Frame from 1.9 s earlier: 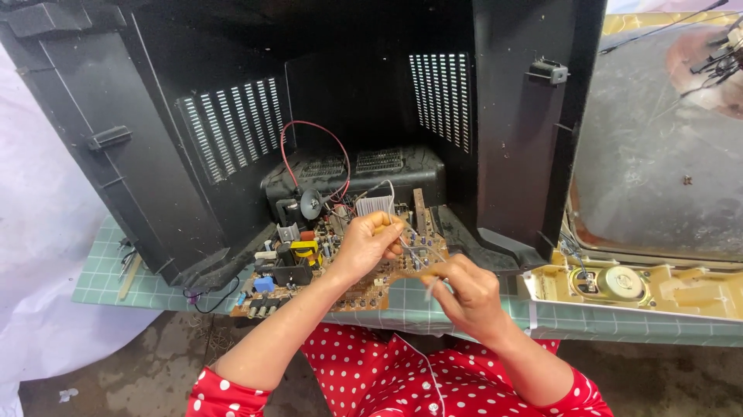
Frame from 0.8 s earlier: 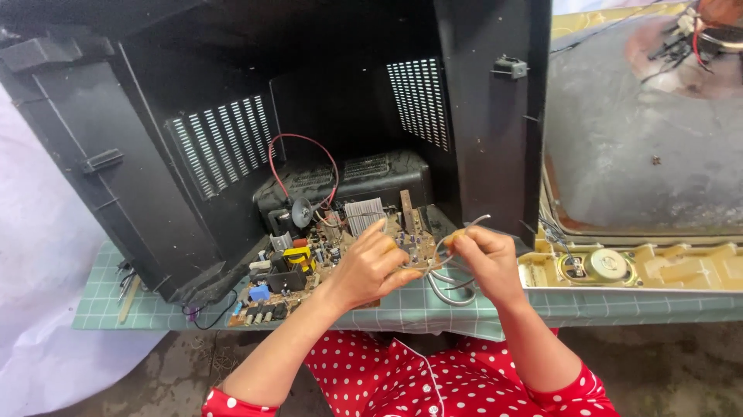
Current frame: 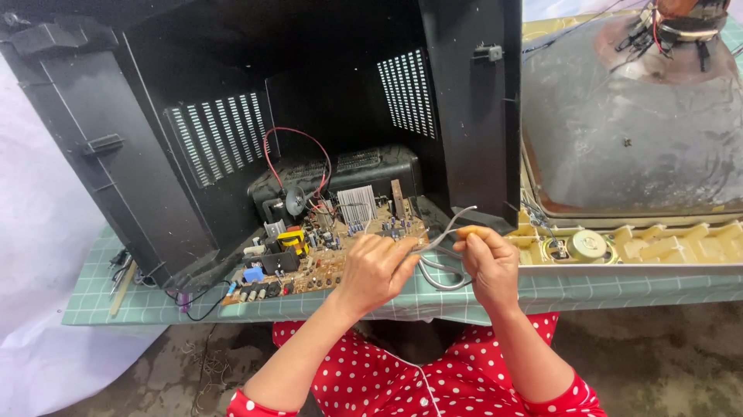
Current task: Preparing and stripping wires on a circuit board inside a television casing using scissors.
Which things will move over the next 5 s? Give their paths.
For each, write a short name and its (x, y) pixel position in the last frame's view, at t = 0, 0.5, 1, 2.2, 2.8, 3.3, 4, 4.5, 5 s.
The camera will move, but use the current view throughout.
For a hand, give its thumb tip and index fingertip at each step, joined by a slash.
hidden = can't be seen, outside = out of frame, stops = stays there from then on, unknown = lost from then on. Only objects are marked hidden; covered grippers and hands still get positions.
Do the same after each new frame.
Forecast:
light grey wire lead: (401, 247) (401, 265) (349, 243) (305, 283) (318, 271) (297, 273) (297, 247) (338, 232) (366, 227)
loose grey wire piece: (447, 232) (481, 263) (586, 287) (529, 316) (500, 303) (475, 286) (481, 261) (466, 221) (430, 183)
left hand: (416, 257)/(416, 242) (433, 279)/(427, 274) (356, 253)/(363, 250) (304, 290)/(307, 279) (310, 285)/(316, 275) (283, 287)/(292, 277) (276, 271)/(278, 258) (346, 258)/(353, 250) (401, 249)/(398, 246)
right hand: (473, 236)/(463, 231) (518, 268)/(514, 254) (600, 299)/(604, 292) (549, 335)/(548, 332) (515, 319)/(513, 312) (490, 302)/(486, 296) (497, 279)/(495, 272) (484, 237)/(483, 226) (444, 197)/(444, 184)

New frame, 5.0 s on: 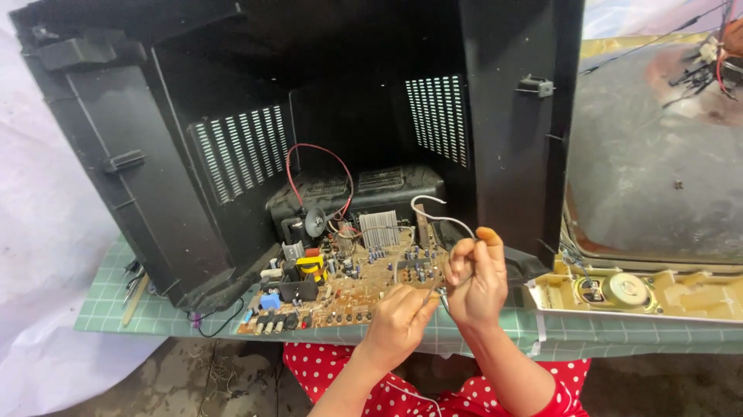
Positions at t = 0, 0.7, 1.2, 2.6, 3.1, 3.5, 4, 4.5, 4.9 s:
light grey wire lead: (396, 276) (377, 253) (385, 256) (360, 259) (363, 260) (365, 259) (367, 264) (399, 256) (399, 255)
loose grey wire piece: (467, 228) (449, 276) (420, 279) (425, 283) (433, 289) (423, 318) (481, 260) (430, 278) (424, 283)
left hand: (435, 303)/(431, 300) (409, 266)/(404, 270) (392, 275)/(397, 270) (348, 275)/(355, 270) (349, 269)/(356, 268) (354, 268)/(359, 265) (358, 268)/(358, 258) (421, 282)/(424, 276) (419, 279)/(423, 275)
right hand: (482, 244)/(483, 231) (471, 267)/(463, 256) (447, 302)/(438, 264) (496, 295)/(487, 284) (517, 302)/(510, 292) (501, 353)/(492, 351) (493, 267)/(488, 263) (448, 287)/(445, 274) (442, 295)/(432, 280)

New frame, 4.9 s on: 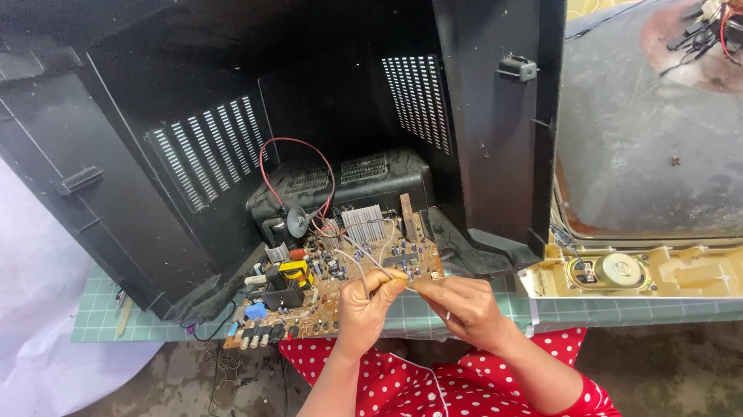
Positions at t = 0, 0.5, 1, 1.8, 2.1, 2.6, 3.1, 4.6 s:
left hand: (403, 284)/(407, 280) (395, 284)/(395, 278) (399, 293)/(398, 284) (385, 278)/(385, 271) (393, 281)/(395, 276) (394, 280)/(396, 272) (400, 282)/(403, 272) (408, 285)/(413, 272)
right hand: (428, 298)/(416, 285) (445, 289)/(442, 284) (437, 296)/(430, 269) (434, 302)/(421, 294) (422, 293)/(416, 278) (432, 298)/(422, 287) (424, 302)/(411, 296) (426, 310)/(407, 293)

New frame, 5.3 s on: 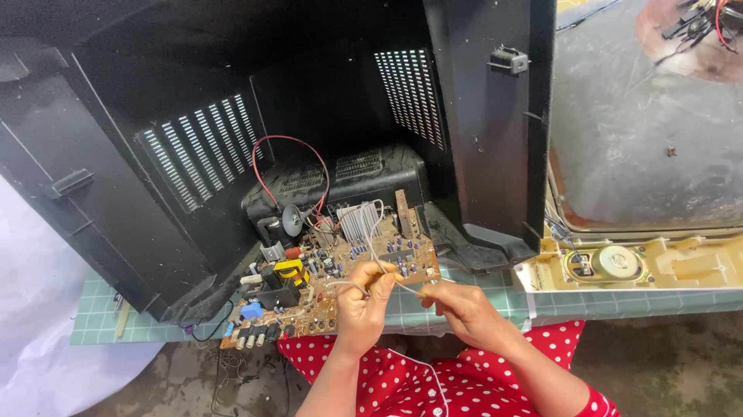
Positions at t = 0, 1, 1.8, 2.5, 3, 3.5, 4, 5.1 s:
light grey wire lead: (370, 253) (370, 255) (371, 256) (366, 252) (370, 244) (378, 273) (366, 283) (366, 301)
loose grey wire piece: (402, 285) (392, 262) (401, 286) (397, 281) (396, 281) (453, 283) (435, 287) (511, 357)
left hand: (392, 280)/(394, 269) (395, 279)/(401, 269) (400, 279)/(404, 269) (386, 274)/(388, 265) (388, 271)/(390, 259) (437, 293)/(444, 284) (414, 297)/(417, 265) (364, 324)/(364, 312)
right hand: (449, 310)/(420, 294) (441, 318)/(415, 293) (423, 317)/(406, 296) (431, 306)/(420, 295) (435, 317)/(424, 307) (475, 292)/(455, 264) (459, 293)/(441, 280) (506, 362)/(498, 349)

